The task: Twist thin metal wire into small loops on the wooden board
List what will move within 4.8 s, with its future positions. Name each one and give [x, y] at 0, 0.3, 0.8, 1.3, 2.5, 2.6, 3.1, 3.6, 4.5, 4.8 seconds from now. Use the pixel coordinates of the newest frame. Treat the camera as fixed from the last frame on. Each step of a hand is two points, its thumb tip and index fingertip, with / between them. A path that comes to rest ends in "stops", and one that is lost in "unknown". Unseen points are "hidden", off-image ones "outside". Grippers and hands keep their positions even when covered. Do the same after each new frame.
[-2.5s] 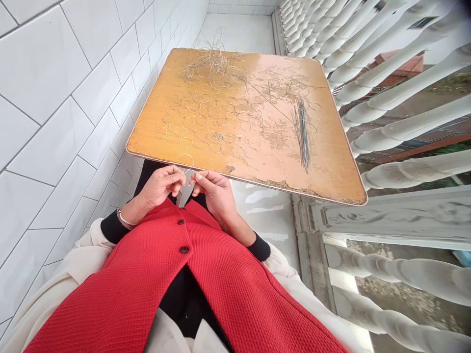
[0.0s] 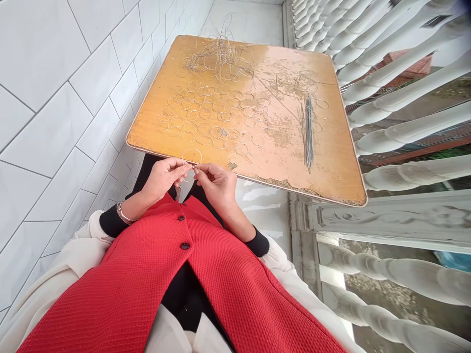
small thin wire loop: [192, 159] [190, 158] [189, 153] [194, 155] [203, 154] [203, 154] [202, 151] [197, 158] stops
left hand: [192, 166]/[190, 171] [190, 167]/[187, 172] [191, 162]/[188, 167] [190, 164]/[188, 165] [194, 164]/[190, 173] [193, 162]/[190, 170] [188, 157]/[186, 166] [196, 164]/[191, 167] [198, 158]/[194, 161] [197, 161]/[197, 158]
right hand: [196, 170]/[191, 171] [199, 168]/[192, 169] [201, 166]/[194, 168] [204, 157]/[197, 160] [209, 142]/[207, 148] [208, 142]/[207, 148] [210, 142]/[207, 148] [200, 148]/[199, 152] [196, 158]/[192, 156] [198, 154]/[196, 155]

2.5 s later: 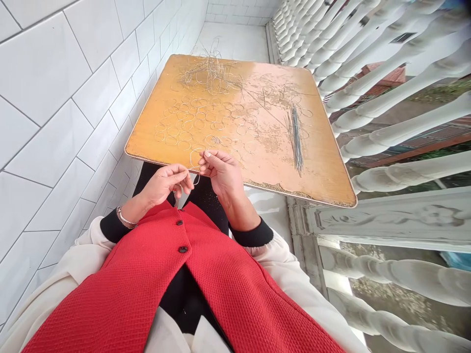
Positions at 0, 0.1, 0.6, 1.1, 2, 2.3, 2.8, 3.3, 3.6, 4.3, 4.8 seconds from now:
small thin wire loop: [198, 162] [197, 162] [197, 159] [192, 165] [191, 168] [193, 168] [192, 166] [189, 165] [189, 165] [186, 163] [183, 161]
left hand: [189, 171]/[187, 180] [189, 169]/[186, 178] [184, 165]/[182, 173] [192, 171]/[187, 174] [193, 166]/[190, 169] [193, 169]/[193, 166] [191, 167]/[188, 172] [190, 162]/[185, 169] [187, 164]/[186, 169] [186, 163]/[185, 167] [183, 160]/[182, 166]
right hand: [203, 151]/[201, 156] [202, 151]/[202, 156] [203, 151]/[202, 156] [194, 157]/[194, 160] [192, 165]/[188, 164] [193, 162]/[192, 163] [193, 161]/[192, 163] [194, 172]/[191, 172] [198, 170]/[190, 171] [192, 164]/[187, 166] [187, 165]/[185, 162]

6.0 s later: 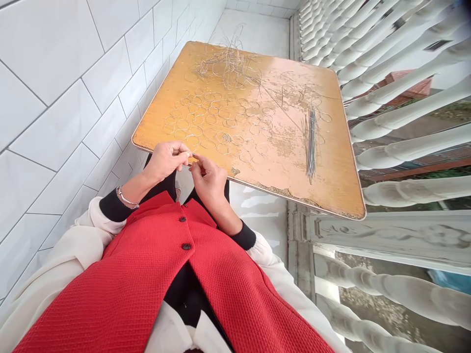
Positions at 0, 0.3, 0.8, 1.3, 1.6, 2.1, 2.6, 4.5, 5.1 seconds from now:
small thin wire loop: [192, 152] [196, 156] [203, 157] [210, 155] [259, 153] [269, 130] [255, 120] [249, 123] [243, 118]
left hand: [189, 155]/[188, 158] [191, 157]/[189, 163] [194, 167]/[194, 168] [201, 167]/[200, 173] [234, 166]/[232, 170] [198, 140]/[195, 143] [187, 127]/[187, 130] [222, 116]/[226, 120] [229, 128]/[222, 123]
right hand: [193, 163]/[188, 155] [194, 160]/[190, 155] [207, 150]/[203, 157] [211, 156]/[207, 162] [265, 154]/[258, 159] [269, 132]/[269, 137] [257, 122]/[258, 122] [274, 121]/[251, 125] [266, 121]/[243, 123]

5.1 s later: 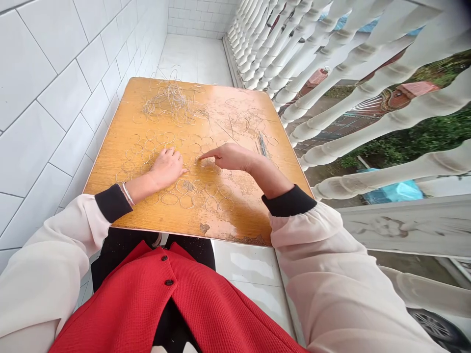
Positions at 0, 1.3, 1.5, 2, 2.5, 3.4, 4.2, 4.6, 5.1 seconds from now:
small thin wire loop: [197, 158] [206, 159] [207, 160] hidden hidden hidden hidden hidden hidden
left hand: [186, 170]/[179, 164] [190, 168]/[189, 172] [191, 168]/[190, 169] [191, 174]/[188, 171] [194, 176]/[190, 173] [136, 198]/[131, 174] [171, 237]/[181, 215] [179, 232]/[185, 205] [190, 229]/[194, 202]
right hand: [219, 160]/[199, 161] [213, 160]/[212, 153] [220, 160]/[212, 155] [210, 168]/[205, 171] [207, 164]/[204, 169] [219, 189]/[216, 168] [199, 237]/[188, 214] [199, 225]/[189, 201] [209, 208]/[204, 188]

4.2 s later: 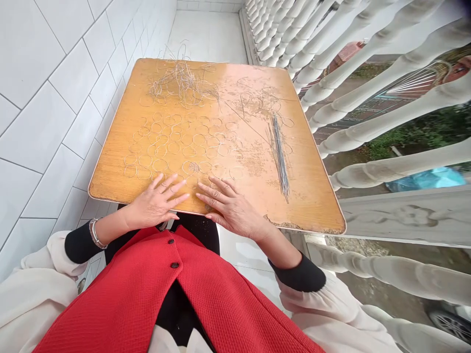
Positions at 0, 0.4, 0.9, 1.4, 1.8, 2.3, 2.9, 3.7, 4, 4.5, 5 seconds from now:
left hand: [177, 216]/[188, 196] [185, 212]/[192, 186] [196, 208]/[201, 183] [188, 206]/[197, 188] [184, 199]/[196, 185] [187, 200]/[194, 179] [218, 207]/[228, 183] [209, 204]/[217, 188] [167, 197]/[175, 180] [149, 193]/[146, 171] [140, 171]/[134, 146]
right hand: [205, 216]/[194, 194] [205, 205]/[196, 182] [216, 189]/[211, 169] [216, 199]/[211, 180] [203, 192]/[198, 171] [234, 199]/[230, 182] [231, 187]/[229, 169] [236, 188]/[229, 170] [235, 191]/[233, 168] [196, 207]/[186, 185] [241, 162]/[242, 137]

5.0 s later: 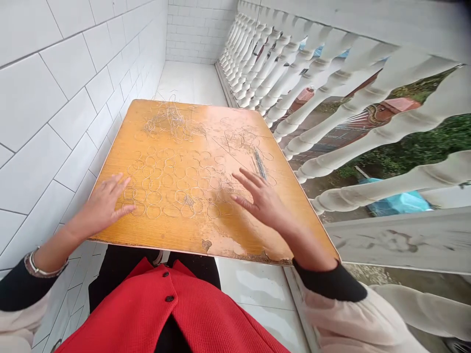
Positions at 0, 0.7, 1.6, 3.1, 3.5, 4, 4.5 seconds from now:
tangled bunch of thin wire: [170, 121] [173, 120] [214, 123] stops
left hand: [134, 205]/[129, 179] [168, 135]/[163, 126] [171, 119]/[174, 110] [128, 210]/[128, 197] [130, 211]/[129, 198] [132, 213]/[131, 200] [135, 215]/[135, 202]
right hand: [232, 196]/[231, 172] [180, 129]/[178, 113] [238, 125]/[230, 112] [257, 189]/[246, 183] [230, 184]/[223, 176] [178, 176]/[173, 162] [190, 186]/[183, 170]

